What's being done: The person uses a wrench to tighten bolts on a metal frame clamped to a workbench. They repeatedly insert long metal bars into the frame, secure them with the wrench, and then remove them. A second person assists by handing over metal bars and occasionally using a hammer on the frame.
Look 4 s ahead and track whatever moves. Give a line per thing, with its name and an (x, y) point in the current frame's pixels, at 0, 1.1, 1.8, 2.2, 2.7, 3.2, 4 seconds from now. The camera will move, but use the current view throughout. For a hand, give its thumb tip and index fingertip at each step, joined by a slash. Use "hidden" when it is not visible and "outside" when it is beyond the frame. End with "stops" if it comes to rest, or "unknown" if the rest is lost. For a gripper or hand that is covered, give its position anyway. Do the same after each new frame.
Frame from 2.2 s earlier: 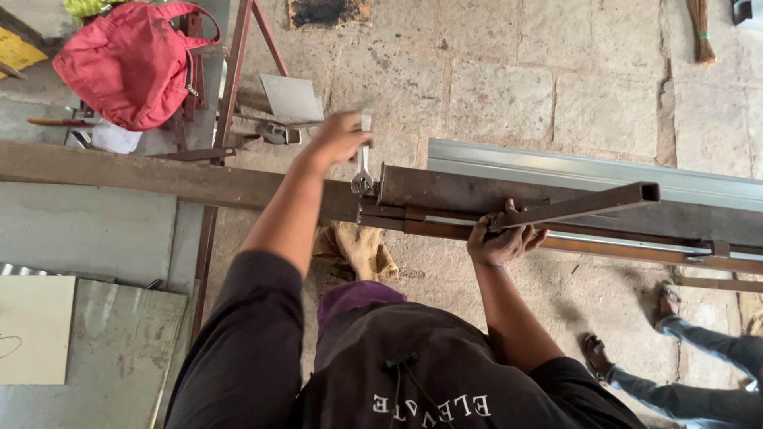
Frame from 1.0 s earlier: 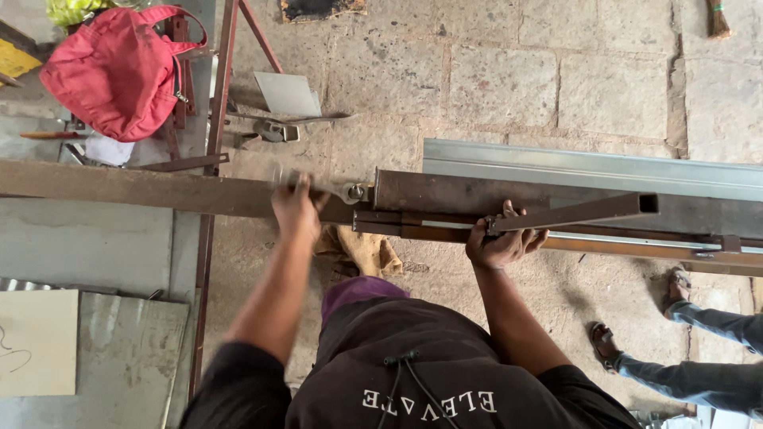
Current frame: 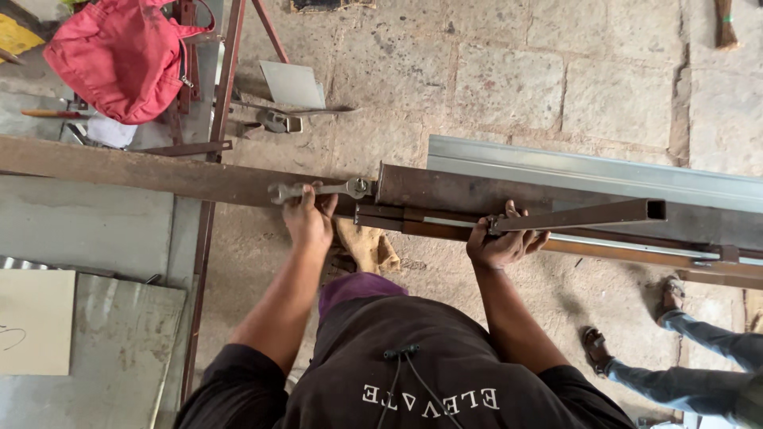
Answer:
silver open-ended wrench: (320, 191) (321, 205) (346, 132) (316, 205) (321, 205) (331, 166) (279, 169)
rusty bending bar with lever handles: (578, 244) (581, 249) (583, 249) (586, 256) (583, 255) (583, 246) (583, 260)
left hand: (309, 186)/(306, 185) (309, 204)/(304, 202) (339, 117)/(341, 120) (297, 204)/(302, 202) (306, 204)/(302, 201) (327, 143)/(330, 145) (255, 148)/(268, 144)

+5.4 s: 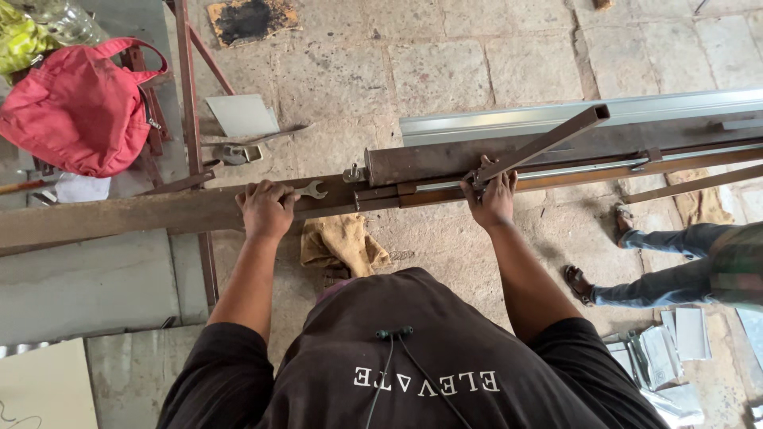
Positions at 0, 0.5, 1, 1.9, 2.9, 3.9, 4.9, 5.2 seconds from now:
silver open-ended wrench: (284, 194) (282, 184) (319, 192) stops
rusty bending bar with lever handles: (560, 175) (554, 173) (578, 186) (556, 183) (578, 206) (408, 204) (428, 211) (416, 209)
left hand: (294, 195)/(289, 194) (304, 164)/(300, 158) (560, 197)/(564, 178) (525, 259)/(517, 254) (486, 305)/(485, 304) (248, 348)/(254, 334) (415, 220)/(412, 224) (403, 221)/(403, 226)
right hand: (461, 183)/(488, 155) (600, 138)/(574, 126) (541, 119)/(571, 126) (516, 276)/(516, 287) (470, 304)/(477, 298) (323, 405)/(323, 361) (557, 320)/(572, 310) (558, 290)/(569, 287)

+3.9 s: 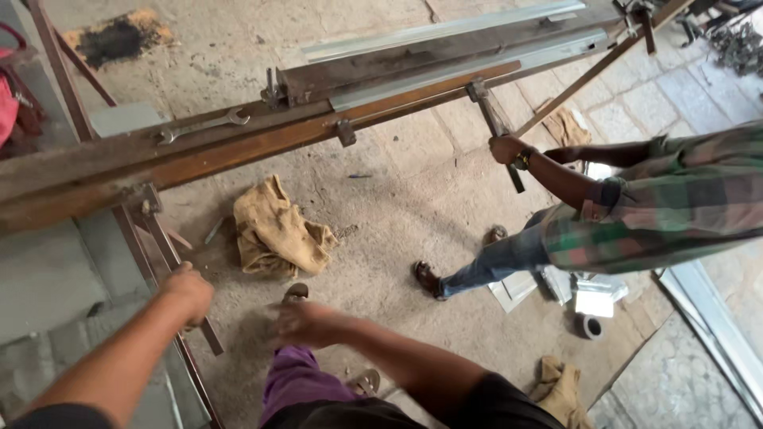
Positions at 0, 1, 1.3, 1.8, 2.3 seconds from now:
rusty bending bar with lever handles: (316, 131) (355, 129) (348, 129) (203, 191) outside
left hand: (188, 317)/(192, 305) (332, 157)/(332, 164) (320, 159)/(322, 166) (134, 242)/(145, 249) outside
right hand: (285, 340)/(275, 306) (483, 210)/(494, 200) (477, 187)/(486, 185) (378, 248)/(380, 247) (213, 268)/(217, 256)

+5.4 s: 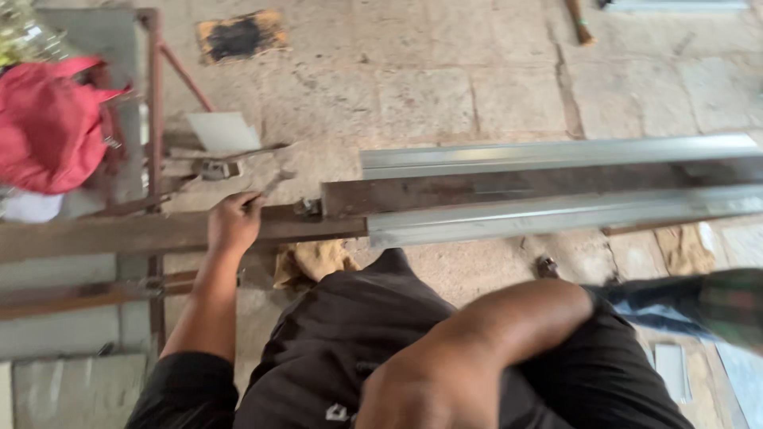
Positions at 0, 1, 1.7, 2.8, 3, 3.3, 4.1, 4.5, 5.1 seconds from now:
silver open-ended wrench: (260, 195) (274, 219) (328, 188) (337, 186) (334, 182) (337, 179) (397, 223) (404, 244) (417, 239)
metal clamp bolt: (308, 207) (293, 205) (292, 200) (310, 199) (316, 198) (324, 202) (312, 211) (308, 209) (314, 215)
left hand: (262, 200)/(258, 194) (270, 233)/(268, 230) (397, 153)/(386, 145) (261, 208)/(263, 209) (281, 191)/(282, 190) (271, 177)/(277, 179) (315, 219)/(325, 208) (314, 216)/(313, 196) (310, 219)/(302, 199)
right hand: outside (446, 298)/(451, 295) (392, 155)/(398, 149) (336, 174)/(361, 171) (320, 143)/(342, 148) (328, 124)/(335, 124) (423, 194)/(422, 199) (419, 214)/(421, 218) (420, 205)/(429, 206)

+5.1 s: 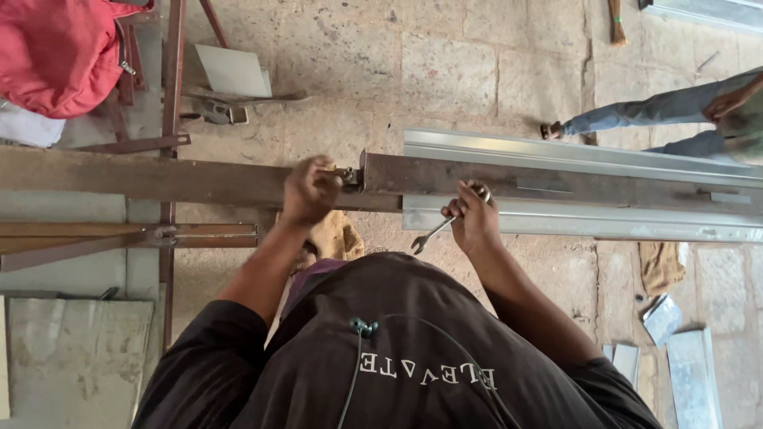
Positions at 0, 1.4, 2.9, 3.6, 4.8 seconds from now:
silver open-ended wrench: (448, 222) (239, 163) (235, 171) stops
left hand: (338, 179)/(333, 156) (353, 161)/(354, 151) (325, 176)/(331, 165) (331, 180)/(335, 153) (300, 200)/(302, 194)
right hand: (458, 186)/(467, 189) (268, 149)/(265, 147) (343, 180)/(374, 134) (375, 173)/(388, 128) (390, 162)/(431, 116)

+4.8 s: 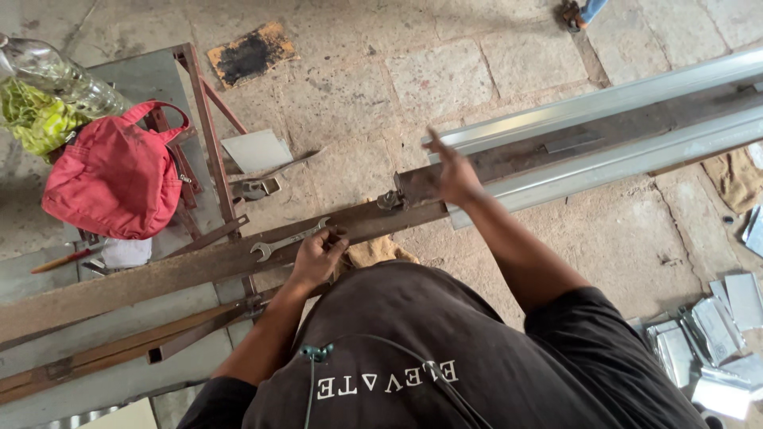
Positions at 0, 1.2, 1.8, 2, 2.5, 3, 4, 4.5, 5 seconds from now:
galvanized sheet metal channel: (608, 137) (608, 137) (608, 137) (608, 137) (608, 137) (608, 137) (608, 137) (608, 137) (550, 178)
left hand: (345, 240)/(345, 234) (340, 237)/(340, 233) (337, 236)/(337, 231) (340, 238)/(338, 234) (339, 235)/(338, 231) (341, 235)/(340, 232) (399, 245)/(399, 241) (395, 207)/(403, 223) (400, 225)/(402, 224)
right hand: (412, 179)/(433, 127) (419, 170)/(408, 131) (388, 187)/(395, 143) (398, 169)/(414, 125) (402, 170)/(410, 133) (404, 173)/(412, 144) (547, 210)/(560, 198) (598, 212)/(575, 218) (596, 179)/(573, 188)

